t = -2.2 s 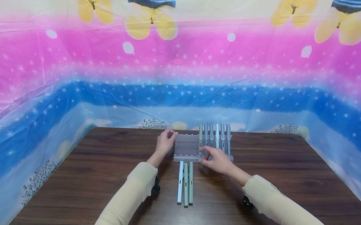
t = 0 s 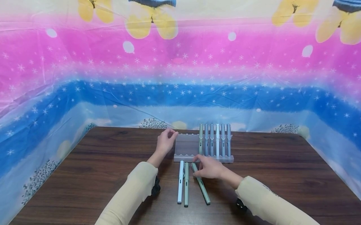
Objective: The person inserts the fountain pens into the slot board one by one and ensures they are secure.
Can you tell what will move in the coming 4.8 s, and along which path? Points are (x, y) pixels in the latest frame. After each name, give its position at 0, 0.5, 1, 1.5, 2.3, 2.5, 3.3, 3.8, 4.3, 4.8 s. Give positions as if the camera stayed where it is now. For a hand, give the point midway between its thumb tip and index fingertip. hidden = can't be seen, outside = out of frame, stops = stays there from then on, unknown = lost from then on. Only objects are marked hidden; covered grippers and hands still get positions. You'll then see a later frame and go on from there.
green fountain pen: (201, 184) (204, 185) (206, 179) (202, 170) (202, 157) (201, 152) (200, 140) (199, 139) (197, 141) (196, 141)
right hand: (189, 165) (190, 166) (193, 160) (192, 151) (194, 138) (195, 135) (195, 125) (195, 124) (193, 129) (192, 129)

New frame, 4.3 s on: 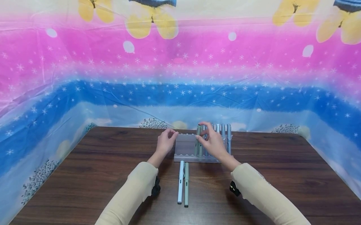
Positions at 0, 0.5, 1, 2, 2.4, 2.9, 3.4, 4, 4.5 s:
right hand: (193, 129) (192, 129) (193, 129) (191, 128) (191, 127) (194, 130) (195, 140) (192, 151) (189, 157)

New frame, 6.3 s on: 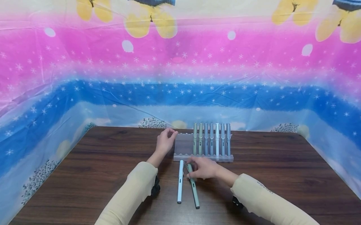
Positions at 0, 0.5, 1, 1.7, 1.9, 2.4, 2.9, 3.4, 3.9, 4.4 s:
green fountain pen: (193, 186) (194, 186) (199, 185) (198, 178) (197, 175) (195, 167) (195, 156) (195, 146) (196, 138) (194, 138)
right hand: (183, 167) (185, 166) (187, 165) (188, 156) (188, 153) (188, 147) (189, 138) (190, 129) (193, 123) (191, 124)

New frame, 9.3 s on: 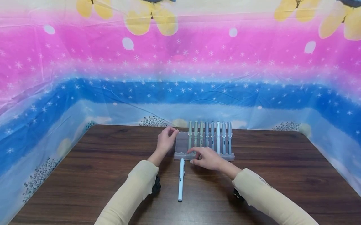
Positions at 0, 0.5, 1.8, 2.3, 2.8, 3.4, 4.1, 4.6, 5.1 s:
pale blue fountain pen: (181, 180) (181, 180) (177, 178) (178, 178) (181, 172) (187, 162) (197, 161) (195, 153) (192, 144)
right hand: (185, 154) (181, 157) (188, 163) (189, 164) (192, 160) (197, 149) (194, 138) (192, 132) (188, 125)

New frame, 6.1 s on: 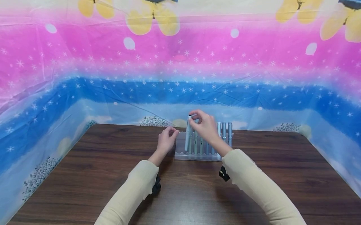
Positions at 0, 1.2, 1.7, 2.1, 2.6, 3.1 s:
right hand: (186, 117) (182, 124) stops

